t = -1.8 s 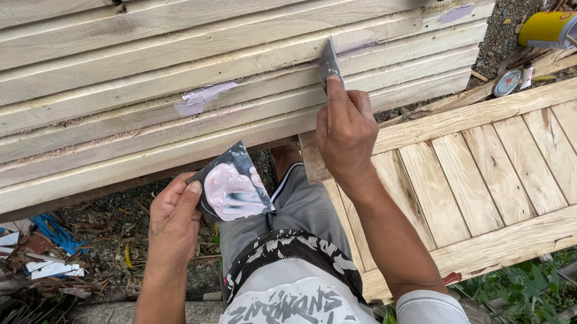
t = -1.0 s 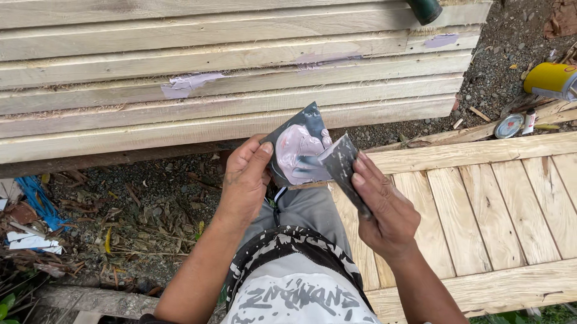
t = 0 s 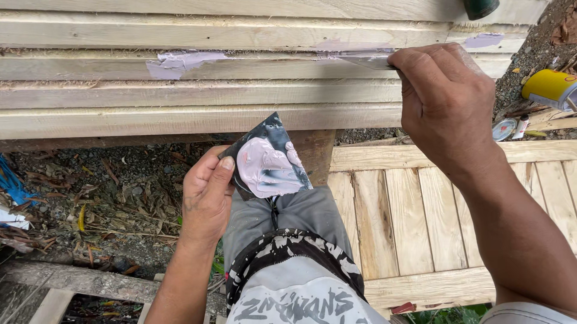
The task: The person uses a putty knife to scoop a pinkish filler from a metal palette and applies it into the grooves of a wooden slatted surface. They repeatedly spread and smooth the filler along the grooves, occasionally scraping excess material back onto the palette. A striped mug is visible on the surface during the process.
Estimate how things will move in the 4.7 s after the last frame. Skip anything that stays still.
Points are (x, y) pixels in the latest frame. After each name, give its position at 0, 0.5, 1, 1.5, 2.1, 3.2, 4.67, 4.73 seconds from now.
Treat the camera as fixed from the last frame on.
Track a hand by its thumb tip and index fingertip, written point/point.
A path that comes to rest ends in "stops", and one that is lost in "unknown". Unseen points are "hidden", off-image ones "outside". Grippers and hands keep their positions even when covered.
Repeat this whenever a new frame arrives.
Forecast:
metal palette with pink filler: (268, 162) (261, 159) (255, 159) (256, 156) (256, 156) (302, 148) (331, 148) (331, 149)
flat metal putty knife: (368, 59) (356, 54) (357, 43) (357, 38) (403, 49) (440, 147) (434, 80) (430, 78)
left hand: (230, 159)/(243, 149) (222, 158)/(235, 148) (215, 159)/(227, 149) (215, 156)/(228, 144) (218, 155)/(230, 145) (268, 146)/(280, 140) (303, 138)/(314, 134) (303, 138)/(314, 134)
right hand: (405, 64)/(396, 61) (396, 57)/(383, 57) (411, 48)/(396, 49) (416, 55)/(401, 56) (453, 66)/(439, 66) (463, 155)/(469, 153) (450, 100)/(437, 87) (444, 99)/(431, 86)

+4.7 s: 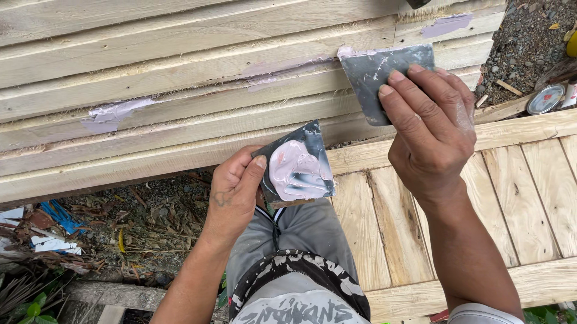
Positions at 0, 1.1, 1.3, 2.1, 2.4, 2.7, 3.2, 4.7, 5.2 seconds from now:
metal palette with pink filler: (297, 166) (280, 182) (210, 172) (72, 176) (64, 161) (71, 160) (67, 159) (70, 164) (81, 164)
flat metal putty knife: (383, 79) (372, 112) (370, 119) (69, 200) (99, 164) (21, 54) (14, 14) (94, 6) outside
left hand: (263, 159)/(278, 152) (242, 173)/(259, 165) (170, 172)/(189, 158) (32, 159)/(64, 158) (26, 148)/(57, 147) (35, 145)/(61, 143) (32, 148)/(62, 139) (37, 154)/(65, 147) (45, 154)/(73, 147)

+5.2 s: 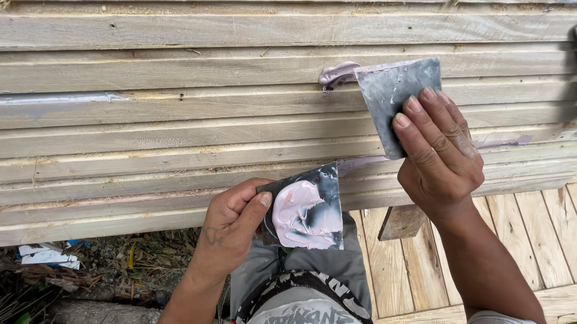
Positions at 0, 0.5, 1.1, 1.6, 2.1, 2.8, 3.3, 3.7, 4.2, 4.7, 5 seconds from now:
metal palette with pink filler: (304, 209) (303, 207) (295, 205) (290, 203) (292, 203) (291, 198) (289, 196) (292, 194) (289, 193) (289, 189) (292, 184)
flat metal putty knife: (398, 100) (377, 110) (376, 91) (369, 111) (374, 107) (378, 96) (405, 80) (400, 77) (396, 70) (411, 116) (380, 214)
left hand: (268, 197)/(284, 191) (267, 194)/(283, 188) (259, 194)/(276, 187) (253, 193)/(271, 185) (255, 192)/(271, 188) (254, 189)/(268, 180) (252, 187)/(268, 179) (255, 187)/(269, 177) (254, 185)/(269, 178) (258, 179)/(272, 181) (256, 181)/(271, 171)
right hand: (403, 120)/(393, 116) (394, 132)/(372, 126) (382, 120)/(364, 105) (369, 136)/(356, 126) (393, 120)/(370, 111) (413, 110)/(379, 106) (438, 62)/(421, 63) (452, 73)/(430, 66) (438, 60)/(414, 64) (447, 110)/(427, 107) (396, 234)/(398, 222)

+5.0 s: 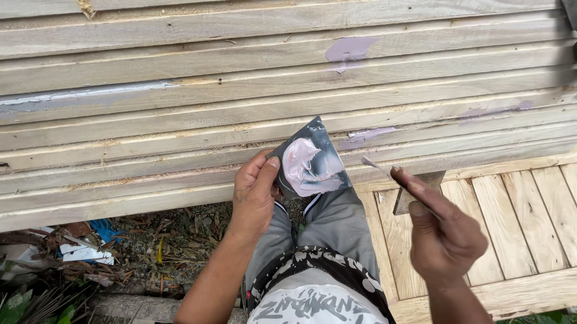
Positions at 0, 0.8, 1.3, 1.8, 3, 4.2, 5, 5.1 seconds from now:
metal palette with pink filler: (309, 162) (322, 172) (337, 167) (332, 160) (317, 147) (309, 152) (304, 146) (304, 149)
flat metal putty knife: (392, 176) (369, 186) (450, 177) (392, 175) (377, 49) (383, 60) (402, 53) (388, 63)
left hand: (276, 160)/(290, 151) (293, 165)/(305, 158) (306, 159)/(321, 151) (304, 150)/(320, 146) (287, 144)/(301, 142) (278, 150)/(293, 147) (273, 145)/(287, 141) (272, 147)/(286, 141)
right hand: (410, 195)/(410, 181) (391, 210)/(374, 202) (475, 192)/(480, 167) (447, 197)/(408, 179) (418, 44)/(391, 37) (386, 89)/(369, 85) (435, 75)/(427, 55) (421, 85)/(413, 61)

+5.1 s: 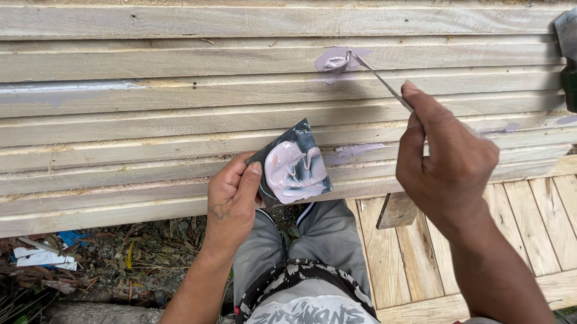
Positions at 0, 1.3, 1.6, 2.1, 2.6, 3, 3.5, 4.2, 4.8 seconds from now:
metal palette with pink filler: (292, 167) (238, 192) (281, 216) (306, 239) (231, 202) (235, 195) (236, 194) (238, 197) (242, 197)
flat metal putty knife: (388, 87) (351, 209) (327, 259) (381, 270) (388, 137) (361, 120) (359, 117) (364, 112) (368, 96)
left hand: (258, 164)/(272, 157) (199, 186)/(218, 177) (247, 211)/(264, 198) (267, 226)/(284, 214) (193, 204)/(208, 189) (196, 197)/(211, 183) (197, 194)/(213, 180) stops
right hand: (419, 112)/(415, 89) (367, 234)/(379, 219) (352, 287)/(336, 285) (399, 295)/(381, 296) (428, 155)/(404, 147) (392, 136)/(371, 128) (389, 131)/(368, 124) (398, 120)/(378, 115) (412, 96)/(397, 91)

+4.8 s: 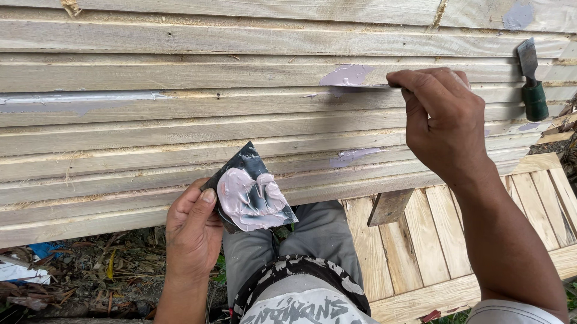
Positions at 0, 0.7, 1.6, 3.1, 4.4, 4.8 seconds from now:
metal palette with pink filler: (249, 192) (249, 195) (167, 279) outside outside outside
flat metal putty knife: (368, 86) (415, 49) (398, 275) outside outside outside
left hand: (208, 193)/(223, 179) (208, 195)/(222, 181) (113, 288)/(138, 271) outside outside outside
right hand: (407, 84)/(395, 80) (464, 56)/(464, 47) (405, 261)/(402, 259) outside outside outside

